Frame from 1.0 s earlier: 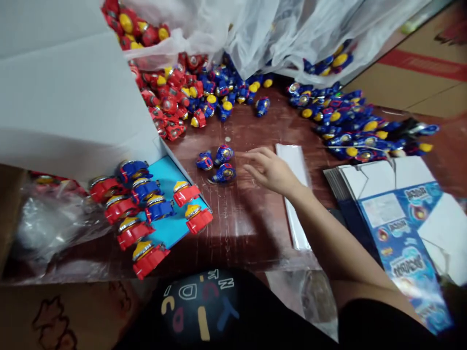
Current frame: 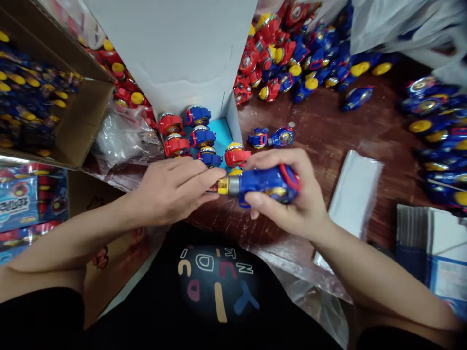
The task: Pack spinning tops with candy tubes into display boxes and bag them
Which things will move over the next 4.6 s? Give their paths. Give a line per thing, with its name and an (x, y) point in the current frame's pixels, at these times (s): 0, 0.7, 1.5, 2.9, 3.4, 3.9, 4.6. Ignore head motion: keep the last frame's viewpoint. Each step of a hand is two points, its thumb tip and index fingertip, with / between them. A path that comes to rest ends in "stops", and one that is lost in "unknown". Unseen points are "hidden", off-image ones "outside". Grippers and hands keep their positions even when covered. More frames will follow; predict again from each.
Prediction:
blue spinning top launcher: (266, 186) (244, 190) (215, 198) (216, 191) stops
blue spinning top launcher: (282, 137) (282, 137) (282, 137) hidden (322, 134) (248, 147) (259, 110)
candy tube with yellow cap: (217, 186) (204, 189) hidden hidden hidden hidden hidden
candy tube with yellow cap: hidden hidden hidden hidden hidden (196, 148) (217, 116)
left hand: (215, 196)/(224, 181) (201, 202)/(205, 162) (194, 208)/(190, 188) (95, 119)/(82, 99) unknown
right hand: (247, 199)/(259, 170) (228, 200)/(220, 182) (214, 194)/(210, 187) unknown

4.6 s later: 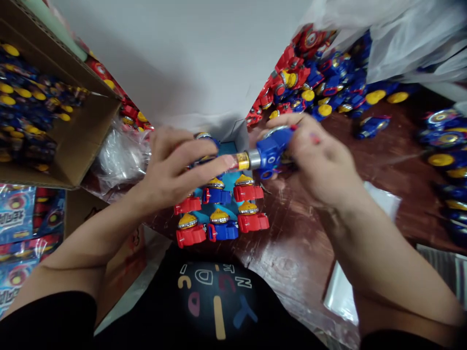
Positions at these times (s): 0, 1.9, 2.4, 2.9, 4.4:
blue spinning top launcher: (274, 151) (236, 145) (236, 145) (236, 145) hidden
blue spinning top launcher: hidden (289, 181) (267, 165) (267, 166) hidden
candy tube with yellow cap: hidden (214, 191) (218, 168) (227, 171) hidden
blue printed display box: (215, 180) (215, 180) (215, 180) (215, 180) (229, 199)
right hand: (295, 125)/(268, 128) (320, 190)/(305, 161) (267, 199)/(297, 126) (274, 179)/(270, 140) (303, 156)/(275, 175)

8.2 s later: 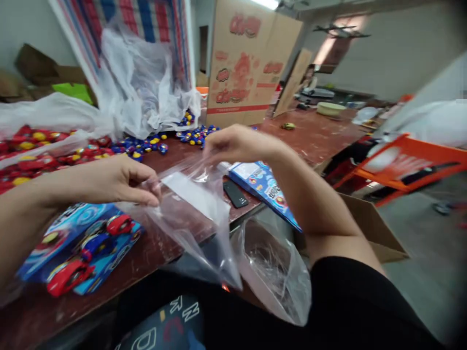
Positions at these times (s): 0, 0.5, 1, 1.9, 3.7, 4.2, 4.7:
blue spinning top launcher: (97, 245) (97, 245) (97, 245) (158, 288) hidden hidden hidden
blue printed display box: (80, 243) (80, 243) (80, 243) (139, 240) hidden hidden (127, 196)
clear plastic bag: (196, 219) (181, 261) (168, 298) (184, 315) hidden hidden (140, 230)

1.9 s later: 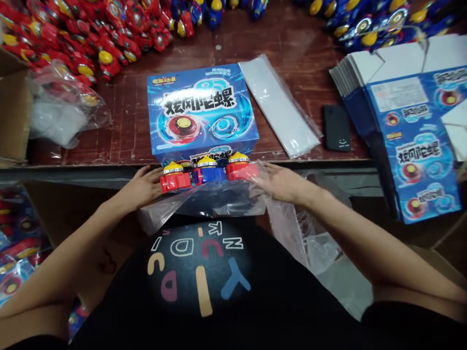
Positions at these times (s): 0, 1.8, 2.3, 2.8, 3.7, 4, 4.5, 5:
blue printed display box: (202, 117) hidden hidden (203, 35) (202, 29) outside (182, 34) (182, 34)
clear plastic bag: (215, 202) hidden hidden (197, 80) outside hidden hidden outside

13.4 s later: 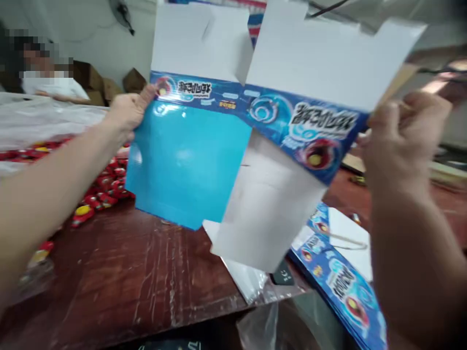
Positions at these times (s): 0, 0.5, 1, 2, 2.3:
blue printed display box: (252, 126) outside (83, 332) (73, 341) (69, 345)
left hand: (158, 86)/(156, 111) (52, 148)/(37, 168) unknown

